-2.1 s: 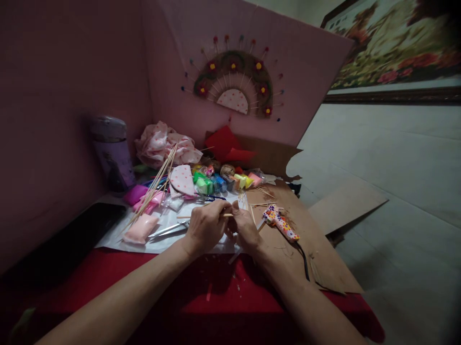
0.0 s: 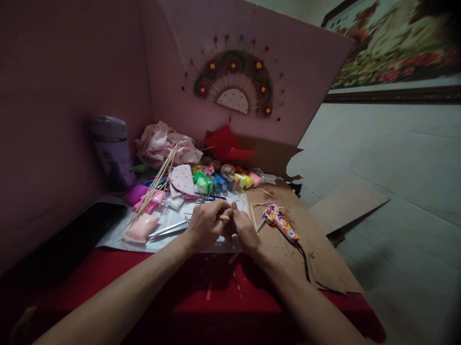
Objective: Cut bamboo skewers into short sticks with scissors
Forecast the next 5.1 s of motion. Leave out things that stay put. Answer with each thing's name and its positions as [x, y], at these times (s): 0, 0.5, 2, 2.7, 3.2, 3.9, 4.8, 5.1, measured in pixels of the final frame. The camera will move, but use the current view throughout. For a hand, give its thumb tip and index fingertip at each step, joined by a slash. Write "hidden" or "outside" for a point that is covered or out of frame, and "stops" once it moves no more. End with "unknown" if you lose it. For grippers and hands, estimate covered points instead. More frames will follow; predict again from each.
left hand: [228, 212]/[230, 215] [226, 212]/[230, 212] [226, 210]/[229, 209] [222, 216]/[229, 216] [224, 214]/[226, 217] [226, 213]/[229, 215] [223, 212]/[221, 219] [223, 214]/[226, 217]
right hand: [233, 202]/[221, 228] [232, 202]/[227, 225] [231, 205]/[228, 219] stops

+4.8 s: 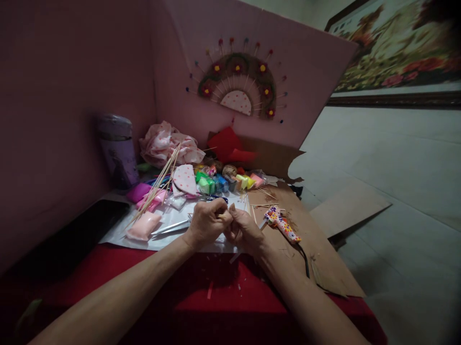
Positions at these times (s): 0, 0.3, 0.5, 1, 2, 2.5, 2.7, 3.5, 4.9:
left hand: [225, 211]/[223, 218] [225, 213]/[228, 217] [225, 216]/[230, 213] [230, 213]/[230, 213] [234, 217]/[234, 215] [233, 211]/[234, 210] [233, 211]/[232, 211] [230, 213]/[230, 214] [230, 212]/[227, 216]

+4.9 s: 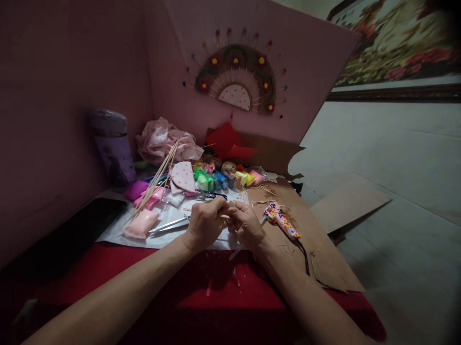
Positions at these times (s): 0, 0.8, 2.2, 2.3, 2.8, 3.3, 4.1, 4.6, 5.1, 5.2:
bamboo skewer: [206, 214] [203, 211] [198, 196] [199, 198] [209, 210] [203, 208] [205, 208] [206, 208] [205, 208] [203, 210]
bamboo skewer: hidden hidden hidden hidden hidden [252, 182] [256, 204] [250, 222] hidden hidden
left hand: [229, 209]/[226, 213] [226, 205]/[223, 210] [215, 193]/[219, 200] [217, 194]/[220, 201] [229, 207]/[234, 213] [222, 198]/[227, 197] [225, 201]/[227, 204] stops
right hand: [228, 205]/[230, 214] [223, 208]/[225, 216] [221, 220]/[210, 217] [221, 220]/[211, 217] [214, 223]/[213, 229] [242, 195]/[243, 193] [241, 215]/[239, 212] [255, 205]/[254, 207] [253, 210]/[250, 208] [252, 208]/[249, 203]

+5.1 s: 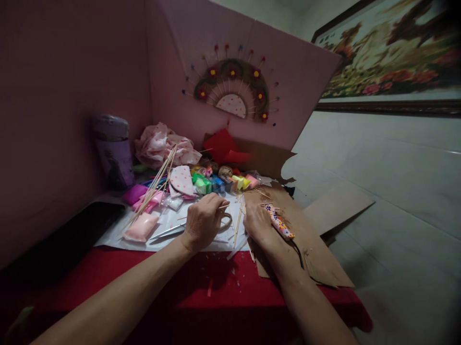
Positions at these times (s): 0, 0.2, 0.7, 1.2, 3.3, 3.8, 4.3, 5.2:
left hand: [226, 204]/[226, 209] [226, 204]/[225, 209] [225, 206]/[224, 211] [225, 206]/[223, 212] [223, 209]/[223, 214] [225, 210]/[223, 215] stops
right hand: [250, 213]/[247, 211] [249, 210]/[246, 206] [261, 189]/[258, 189] unknown

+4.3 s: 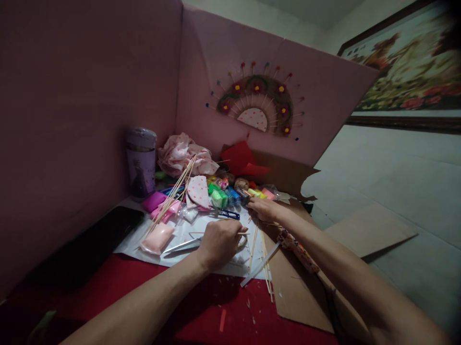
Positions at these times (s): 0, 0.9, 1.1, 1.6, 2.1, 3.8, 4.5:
bamboo skewer: [219, 234] [219, 233] [218, 233] [218, 233] [219, 233] [218, 229] [211, 211]
left hand: [243, 229]/[240, 235] [242, 229]/[238, 237] [242, 229]/[238, 236] [242, 230]/[239, 237] [243, 230]/[239, 237] [239, 223]/[238, 227] [215, 216]/[217, 217]
right hand: [253, 211]/[249, 211] [244, 206]/[241, 200] [252, 204]/[250, 204] unknown

